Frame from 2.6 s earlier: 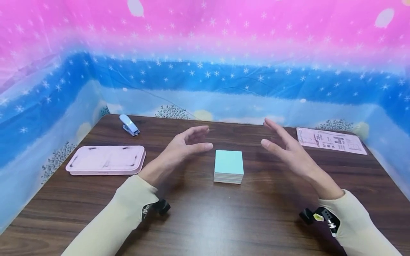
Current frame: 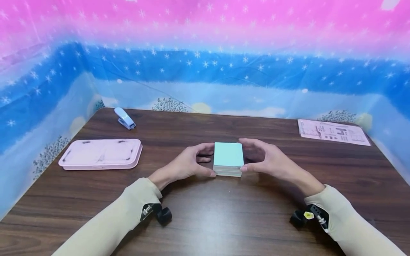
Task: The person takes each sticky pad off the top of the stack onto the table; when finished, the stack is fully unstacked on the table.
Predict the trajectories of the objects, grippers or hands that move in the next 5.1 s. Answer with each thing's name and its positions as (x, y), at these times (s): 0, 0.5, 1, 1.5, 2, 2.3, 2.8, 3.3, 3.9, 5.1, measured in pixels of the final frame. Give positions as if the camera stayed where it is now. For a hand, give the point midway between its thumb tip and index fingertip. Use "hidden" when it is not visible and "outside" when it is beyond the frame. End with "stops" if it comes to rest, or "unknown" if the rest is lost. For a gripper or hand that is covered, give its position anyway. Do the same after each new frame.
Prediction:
mint green sticky pad: (229, 155) (229, 155) (229, 155) (230, 153) (234, 151) (234, 144) (230, 132) (224, 123) (214, 117) (200, 121)
right hand: (235, 153) (235, 154) (236, 154) (236, 152) (239, 148) (240, 142) (237, 131) (229, 122) (218, 116) (205, 120)

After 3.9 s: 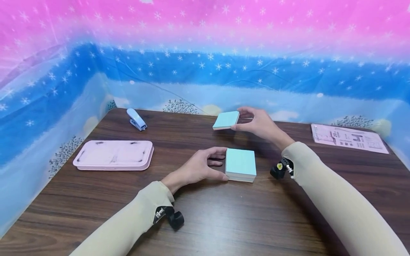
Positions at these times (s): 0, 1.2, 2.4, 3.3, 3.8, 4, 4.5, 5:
mint green sticky pad: (226, 120) (211, 124) stops
right hand: (229, 119) (216, 122) (228, 120) (243, 129) (248, 138) (249, 142) (248, 149) (246, 157)

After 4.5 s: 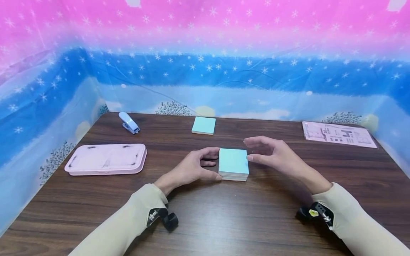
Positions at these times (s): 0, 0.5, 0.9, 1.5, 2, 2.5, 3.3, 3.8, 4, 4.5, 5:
light blue sticky pad: (233, 161) (233, 161) (233, 161) (233, 161) (234, 161) (234, 160) (237, 159) (238, 158) (238, 157) (242, 151) (241, 139)
right hand: (240, 149) (238, 156) (239, 159) (239, 158) (239, 159) (240, 159) (242, 158) (242, 156) (243, 155) (246, 150) (245, 139)

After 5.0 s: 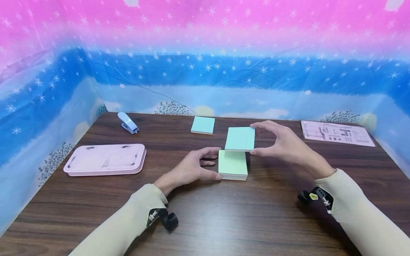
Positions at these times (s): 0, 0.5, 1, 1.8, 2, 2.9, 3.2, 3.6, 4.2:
light blue sticky pad: (240, 139) (237, 129) (230, 128) (227, 130) stops
right hand: (245, 139) (240, 128) (232, 127) (231, 130) (231, 131) (239, 130) (242, 133) (241, 142) (239, 151)

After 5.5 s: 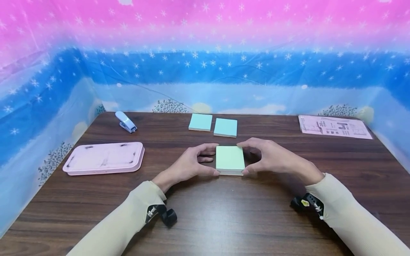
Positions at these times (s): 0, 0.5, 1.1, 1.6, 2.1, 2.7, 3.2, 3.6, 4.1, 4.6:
yellow-green sticky pad: (230, 158) (230, 158) (233, 154) (237, 149) (240, 142) (249, 134) stops
right hand: (235, 156) (234, 155) (237, 152) (242, 147) (244, 142) (252, 135) (255, 131) (254, 132) stops

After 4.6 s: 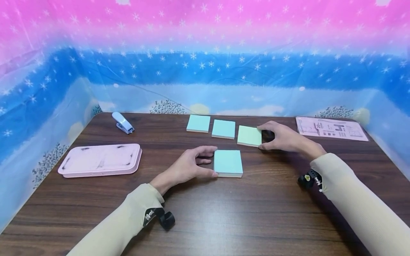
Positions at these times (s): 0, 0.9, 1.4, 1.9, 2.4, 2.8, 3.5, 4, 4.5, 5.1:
aqua sticky pad: (228, 162) (228, 162) (228, 162) (228, 162) (228, 162) (228, 162) (230, 162) (231, 161) (237, 156) (240, 153)
right hand: (251, 136) (250, 132) (246, 139) (238, 149) (234, 155) (233, 159) (233, 159) (234, 157) (240, 151) (242, 149)

